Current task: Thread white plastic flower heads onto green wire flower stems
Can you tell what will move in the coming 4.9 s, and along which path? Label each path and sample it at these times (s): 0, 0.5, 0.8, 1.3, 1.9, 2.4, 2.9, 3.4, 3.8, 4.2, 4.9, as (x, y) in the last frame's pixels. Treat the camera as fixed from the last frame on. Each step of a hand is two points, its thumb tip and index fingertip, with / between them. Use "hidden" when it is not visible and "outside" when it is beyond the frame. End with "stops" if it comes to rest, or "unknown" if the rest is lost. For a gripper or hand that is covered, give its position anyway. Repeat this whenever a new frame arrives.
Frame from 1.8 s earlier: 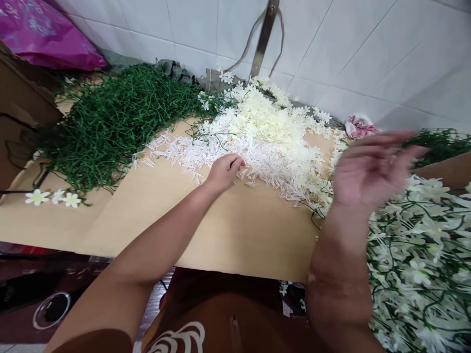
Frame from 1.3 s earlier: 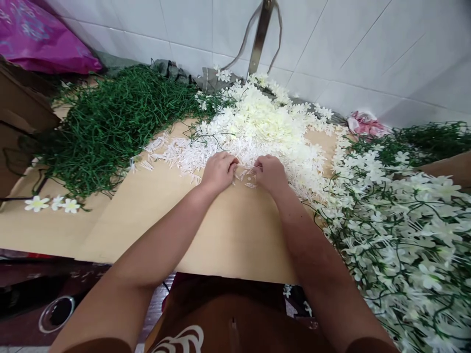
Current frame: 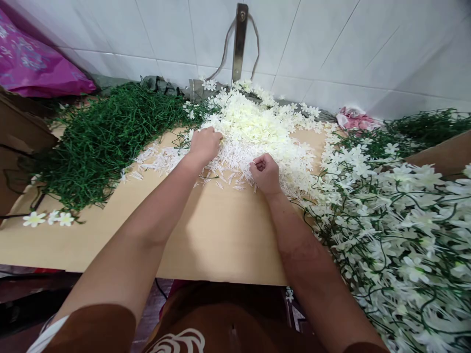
left hand: (217, 144)/(220, 140) (223, 145)/(222, 141) (222, 135)/(223, 138) (232, 164)/(234, 161) (232, 167)/(238, 160) (233, 167)/(241, 156) (236, 164)/(236, 164) (234, 161)/(233, 163) (232, 159)/(233, 161) (232, 159)/(233, 161) (237, 160)/(235, 163)
right hand: (252, 164)/(254, 165) (251, 164)/(250, 163) (249, 163)/(248, 164) (241, 166)/(242, 170) (240, 169)/(241, 171) (241, 164)/(242, 167) (239, 163)/(242, 166) (235, 165)/(241, 165) (238, 162)/(242, 163) (239, 165)/(241, 162) (240, 164)/(241, 156)

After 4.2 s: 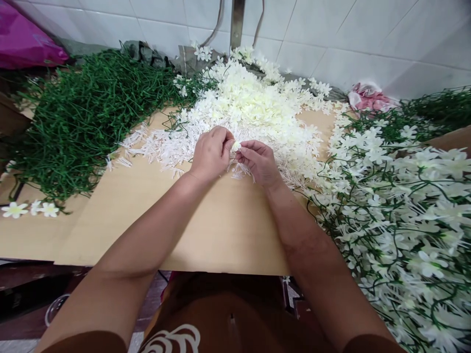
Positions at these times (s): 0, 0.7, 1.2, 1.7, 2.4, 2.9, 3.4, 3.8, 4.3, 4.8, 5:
white plastic flower head: (235, 147) (239, 149) (240, 156) (217, 173) (235, 157) stops
forked green wire stem: (206, 165) (206, 165) (206, 165) (207, 161) (215, 173) (217, 175) (215, 178) stops
left hand: (230, 142)/(231, 145) (236, 144)/(233, 147) (205, 152)/(205, 151) (203, 147)/(204, 145) (225, 151)/(224, 155) (231, 156)/(226, 160) (235, 156)/(228, 161) (233, 162)/(227, 164) (237, 159)/(227, 164) (237, 156)/(227, 165) (234, 156)/(225, 166)
right hand: (238, 149)/(240, 146) (239, 148)/(241, 139) (238, 149)/(241, 150) (212, 175)/(217, 173) (234, 156)/(237, 155) (236, 155)/(239, 155) (230, 161)/(238, 160) (228, 164)/(236, 163) (227, 162)/(234, 161) stops

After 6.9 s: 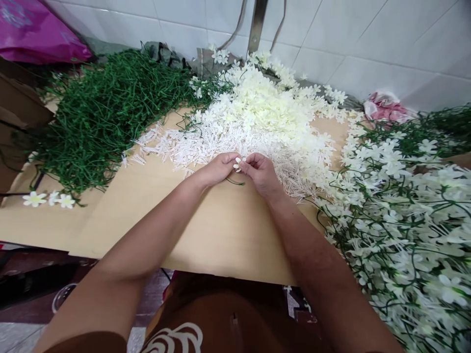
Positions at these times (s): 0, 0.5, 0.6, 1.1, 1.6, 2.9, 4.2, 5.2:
white plastic flower head: (238, 165) (238, 196) (242, 229) stops
forked green wire stem: (232, 180) (218, 197) (223, 216) stops
white plastic flower head: hidden hidden hidden hidden hidden (251, 157) (263, 152) (259, 161)
left hand: (246, 161)/(239, 169) (220, 149)/(222, 152) (222, 152)/(224, 151) (218, 148)/(221, 151) (225, 150)/(226, 155) (252, 160)/(253, 154) (261, 152)/(258, 151) (262, 167)/(254, 165)
right hand: (237, 163)/(245, 165) (244, 189)/(237, 191) (247, 184)/(239, 186) (254, 162)/(250, 162) (261, 159)/(260, 155) (255, 158)/(258, 160) (267, 149)/(271, 150) (264, 162)/(263, 169)

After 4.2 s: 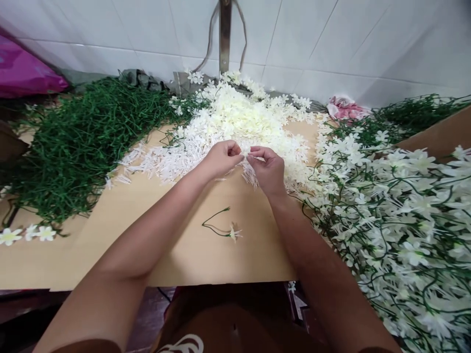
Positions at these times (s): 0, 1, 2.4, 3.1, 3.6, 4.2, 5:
white plastic flower head: (234, 234) (234, 234) (241, 202) (236, 204) (234, 201) (236, 200) (232, 208)
forked green wire stem: (215, 223) (215, 223) (226, 197) (223, 199) (223, 197) (225, 197) (222, 202)
white plastic flower head: (244, 158) (241, 166) (241, 177) (237, 181) (234, 185) (233, 187) (238, 185)
left hand: (242, 158)/(238, 157) (244, 172)/(237, 170) (237, 183)/(233, 182) (239, 180)/(229, 183) (235, 182)/(230, 184) (231, 185)/(228, 187) (242, 182)/(234, 193)
right hand: (246, 155)/(250, 155) (245, 167)/(246, 173) (242, 178)/(246, 179) (232, 185)/(242, 182) (229, 188)/(238, 185) (227, 192)/(237, 187) (235, 188)/(240, 184)

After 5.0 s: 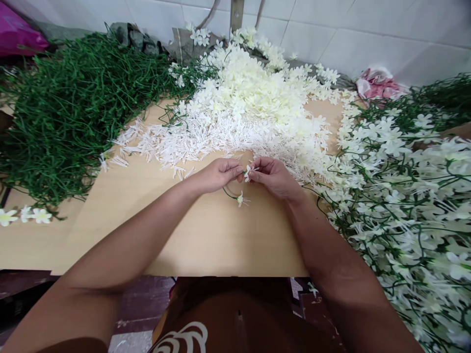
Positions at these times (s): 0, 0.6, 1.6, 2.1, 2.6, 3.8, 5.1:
white plastic flower head: hidden hidden hidden hidden hidden (215, 109) (247, 148)
left hand: (253, 171)/(243, 181) (250, 171)/(236, 183) (226, 144)/(229, 154) (190, 123)/(193, 122) (182, 109)/(185, 115) (217, 110)/(213, 109) (251, 146)/(241, 152)

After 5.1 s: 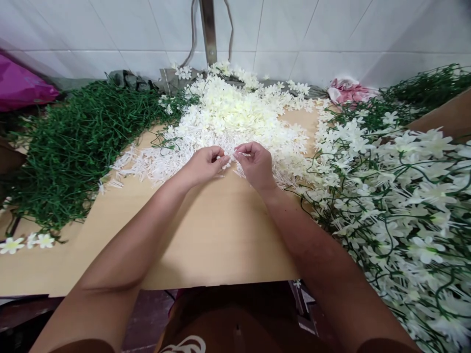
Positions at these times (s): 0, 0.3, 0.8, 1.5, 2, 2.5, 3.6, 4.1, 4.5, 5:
white plastic flower head: (226, 161) (224, 163) (226, 163) (228, 166) (233, 161) (230, 160) (232, 165) (229, 160) (222, 169) (219, 174)
forked green wire stem: hidden hidden hidden hidden hidden hidden hidden (200, 166) (214, 183) (213, 191)
white plastic stamen piece: (244, 154) (240, 157) (238, 159) (237, 165) (237, 158) (233, 157) hidden hidden hidden hidden
left hand: (229, 159)/(221, 165) (231, 163)/(220, 169) (230, 165)/(218, 171) (227, 166)/(219, 172) (230, 162)/(228, 168) (224, 161)/(225, 164) (136, 91)/(133, 97) (206, 142)/(199, 157) (222, 166)/(213, 178) (222, 170)/(215, 181)
right hand: (234, 154)/(237, 154) (231, 157)/(234, 158) (231, 158)/(233, 159) (232, 161)/(232, 163) (229, 159)/(238, 158) (225, 162)/(232, 157) (225, 165)/(235, 164) (229, 162)/(236, 162) (222, 169)/(229, 170) (217, 176)/(227, 173)

